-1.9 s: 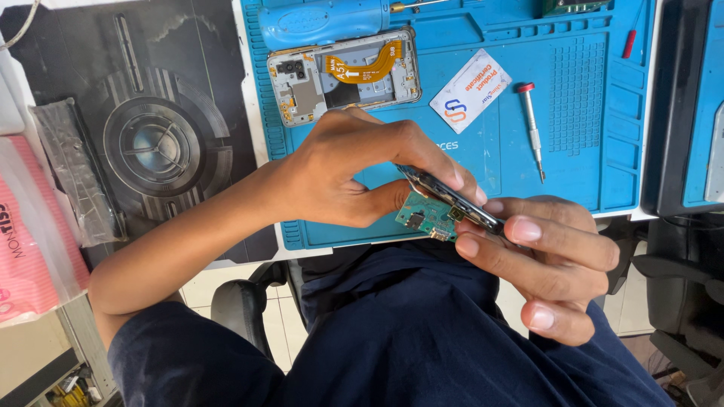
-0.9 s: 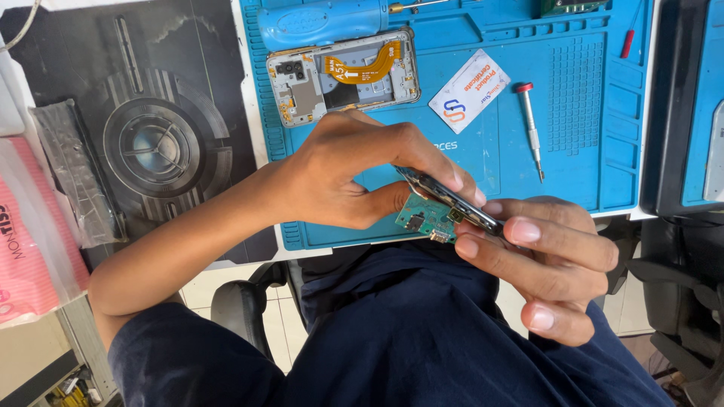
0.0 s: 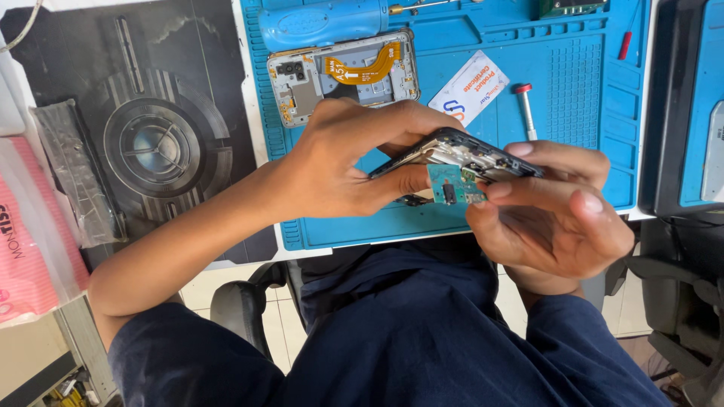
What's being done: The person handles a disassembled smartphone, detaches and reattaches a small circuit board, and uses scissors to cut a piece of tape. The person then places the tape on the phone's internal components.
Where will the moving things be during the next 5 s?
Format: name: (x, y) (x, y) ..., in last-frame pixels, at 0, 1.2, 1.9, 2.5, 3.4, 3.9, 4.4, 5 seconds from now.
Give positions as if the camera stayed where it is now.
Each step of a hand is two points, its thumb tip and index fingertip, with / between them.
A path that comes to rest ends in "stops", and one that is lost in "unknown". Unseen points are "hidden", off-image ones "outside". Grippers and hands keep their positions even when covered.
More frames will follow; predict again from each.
opened smartphone with exposed battery: (441, 162) (427, 180) (430, 175) (429, 178) (419, 177) (430, 172) (437, 172) (440, 176)
small green circuit board: (456, 184) (465, 131) (470, 130) (461, 135) (461, 135) (468, 141) (467, 154) (468, 157)
left hand: (437, 183)/(447, 126) (452, 151)/(444, 91) (454, 159)/(425, 111) (454, 158)/(412, 102) (450, 147)/(416, 97) (448, 156)/(457, 120) (445, 167)/(451, 133) (438, 167)/(444, 134)
right hand: (469, 192)/(577, 184) (481, 149)/(507, 137) (486, 146)/(503, 142) (480, 141)/(505, 122) (483, 143)/(494, 129) (484, 149)/(506, 138) (481, 159)/(509, 154) (482, 164)/(508, 149)

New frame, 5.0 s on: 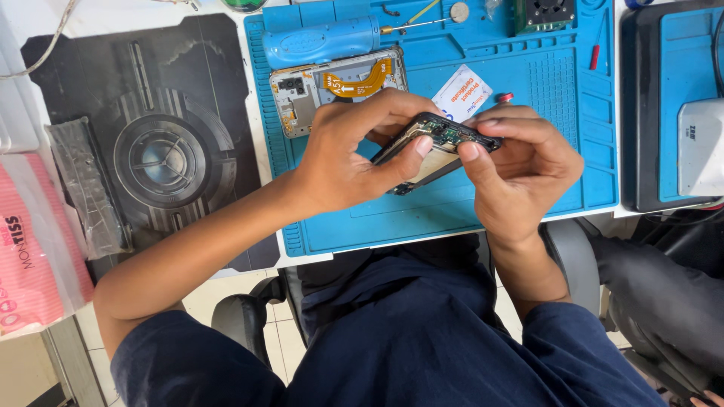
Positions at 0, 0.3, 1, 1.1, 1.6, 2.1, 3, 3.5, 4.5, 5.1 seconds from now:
opened smartphone with exposed battery: (430, 155) (424, 157) (421, 157) (417, 159) (406, 180) (415, 219) (417, 225) (414, 224) (389, 163) (378, 152)
small green circuit board: (452, 136) (449, 136) (446, 122) (445, 120) (441, 124) (449, 152) (449, 164) (446, 162) (438, 104) (429, 97)
left hand: (427, 143)/(430, 113) (428, 139)/(425, 118) (425, 131)/(425, 104) (424, 131)/(423, 102) (425, 128)/(422, 110) (428, 170)/(427, 134) (425, 183)/(425, 151) (424, 180)/(424, 148) (420, 113)/(418, 103) (416, 103)/(413, 97)
right hand: (465, 145)/(487, 129) (460, 146)/(482, 138) (467, 132)/(487, 128) (468, 129)/(486, 123) (473, 134)/(476, 117) (488, 160)/(487, 154) (486, 168)/(483, 163) (484, 166)/(483, 162) (468, 115)/(466, 108) (458, 109)/(447, 89)

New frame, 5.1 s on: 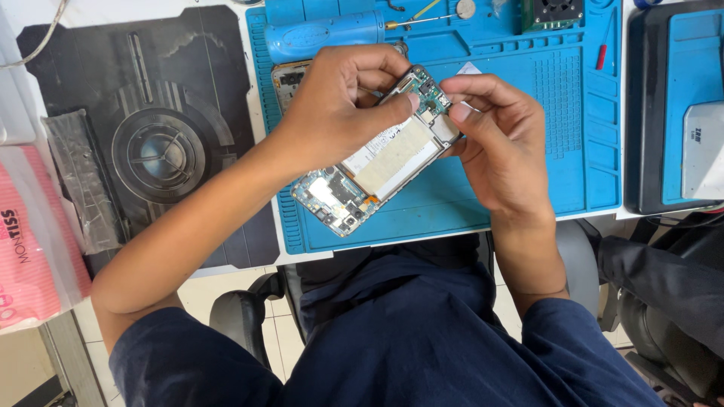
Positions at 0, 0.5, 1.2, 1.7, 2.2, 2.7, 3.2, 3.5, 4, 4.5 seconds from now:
opened smartphone with exposed battery: (379, 151) (366, 144) (358, 138) (362, 140) (384, 150) (392, 152) (391, 152) (381, 155) (376, 159) (366, 163)
small green circuit board: (431, 96) (426, 94) (420, 95) (424, 96) (441, 115) (445, 123) (446, 121) (439, 114) (433, 115) (427, 116)
left hand: (417, 102)/(415, 96) (414, 104)/(416, 94) (405, 104)/(409, 92) (407, 101)/(411, 88) (426, 131)/(429, 103) (426, 137)/(430, 109) (426, 138)/(436, 110) (420, 133)/(431, 109) (420, 131)/(424, 114) (420, 135)/(419, 113)
right hand: (459, 109)/(448, 89) (451, 108)/(442, 79) (445, 113)/(455, 95) (433, 120)/(448, 89) (443, 130)/(454, 105) (446, 129)/(455, 111) (445, 129)/(457, 111) (446, 128)/(456, 105) (438, 121)/(446, 107) (433, 133)/(429, 90)

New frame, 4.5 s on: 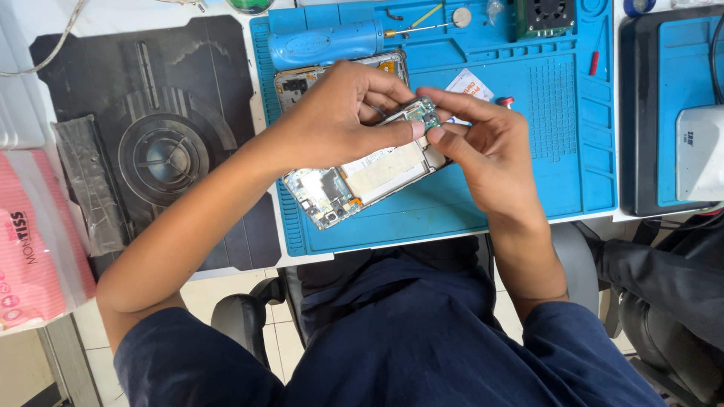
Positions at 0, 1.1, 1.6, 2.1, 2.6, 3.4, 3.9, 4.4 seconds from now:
opened smartphone with exposed battery: (366, 163) (391, 86) (423, 86) (431, 88) (440, 92) (459, 112) (458, 116) (452, 114)
small green circuit board: (425, 118) (448, 150) (450, 167) (446, 164) (441, 166) (443, 176) (445, 182) (445, 196)
left hand: (419, 135)/(418, 114) (404, 153)/(329, 88) (414, 140)/(358, 69) (419, 137)/(369, 68) (419, 140)/(379, 69) (427, 157)/(401, 94) (427, 156)/(402, 100) (422, 153)/(397, 88)
right hand: (431, 134)/(427, 93) (440, 167)/(461, 127) (447, 170)/(465, 129) (441, 161)/(468, 127) (435, 168)/(460, 126) (458, 118)/(484, 91) (456, 123)/(483, 97) (450, 120)/(494, 47)

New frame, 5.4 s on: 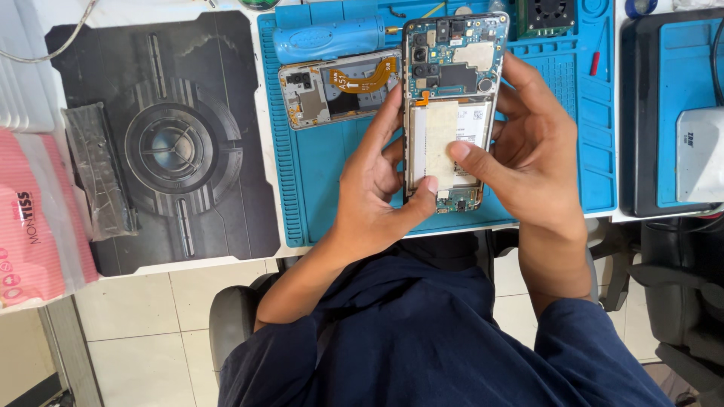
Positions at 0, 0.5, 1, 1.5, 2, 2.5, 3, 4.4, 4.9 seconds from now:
opened smartphone with exposed battery: (450, 114) (453, 111) (452, 111) (451, 112) (450, 112) (449, 115) (448, 120) (398, 82) (432, 87)
small green circuit board: (458, 201) (463, 201) (463, 203) (463, 204) (463, 207) (464, 208) (469, 207) (463, 130) (457, 173)
left hand: (433, 183)/(393, 90) (438, 193)/(393, 94) (436, 192)/(394, 94) (437, 190)/(395, 93) (435, 192)/(394, 93) (429, 191)/(392, 94) (432, 195)/(391, 93) (424, 155)/(352, 109) (408, 145)/(374, 90)
right hand: (449, 147)/(488, 58) (456, 145)/(492, 54) (458, 143)/(489, 54) (460, 142)/(490, 53) (459, 143)/(486, 55) (458, 142)/(479, 58) (463, 137)/(469, 60) (440, 181)/(454, 140) (447, 184)/(465, 157)

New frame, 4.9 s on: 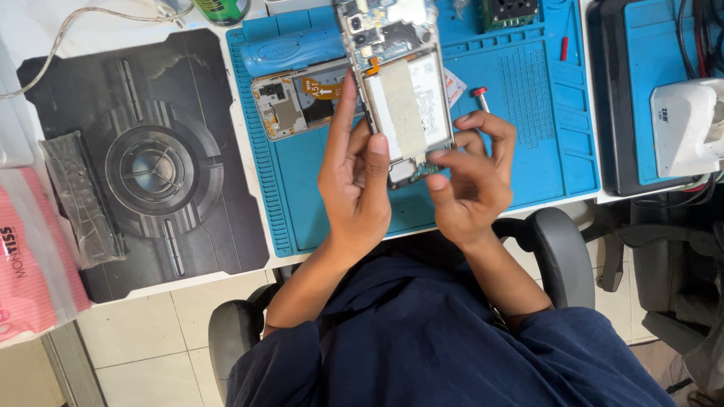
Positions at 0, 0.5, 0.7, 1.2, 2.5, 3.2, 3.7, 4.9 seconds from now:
opened smartphone with exposed battery: (399, 81) (423, 88) (424, 90) (372, 87) (373, 88) (377, 86) (388, 80) (419, 88)
small green circuit board: (433, 163) (440, 172) (440, 173) (424, 146) (416, 140) (416, 141) (430, 150) (438, 175)
left hand: (381, 140)/(343, 90) (387, 140)/(367, 87) (387, 139)/(369, 87) (380, 142)/(329, 97) (387, 146)/(333, 101) (389, 148)/(338, 102) (380, 141)/(336, 91) (415, 174)/(370, 86)
right hand: (426, 175)/(441, 147) (425, 169)/(423, 134) (425, 169)/(424, 137) (427, 161)/(448, 123) (434, 178)/(416, 147) (435, 179)/(416, 146) (444, 182)/(432, 151) (470, 142)/(451, 109)

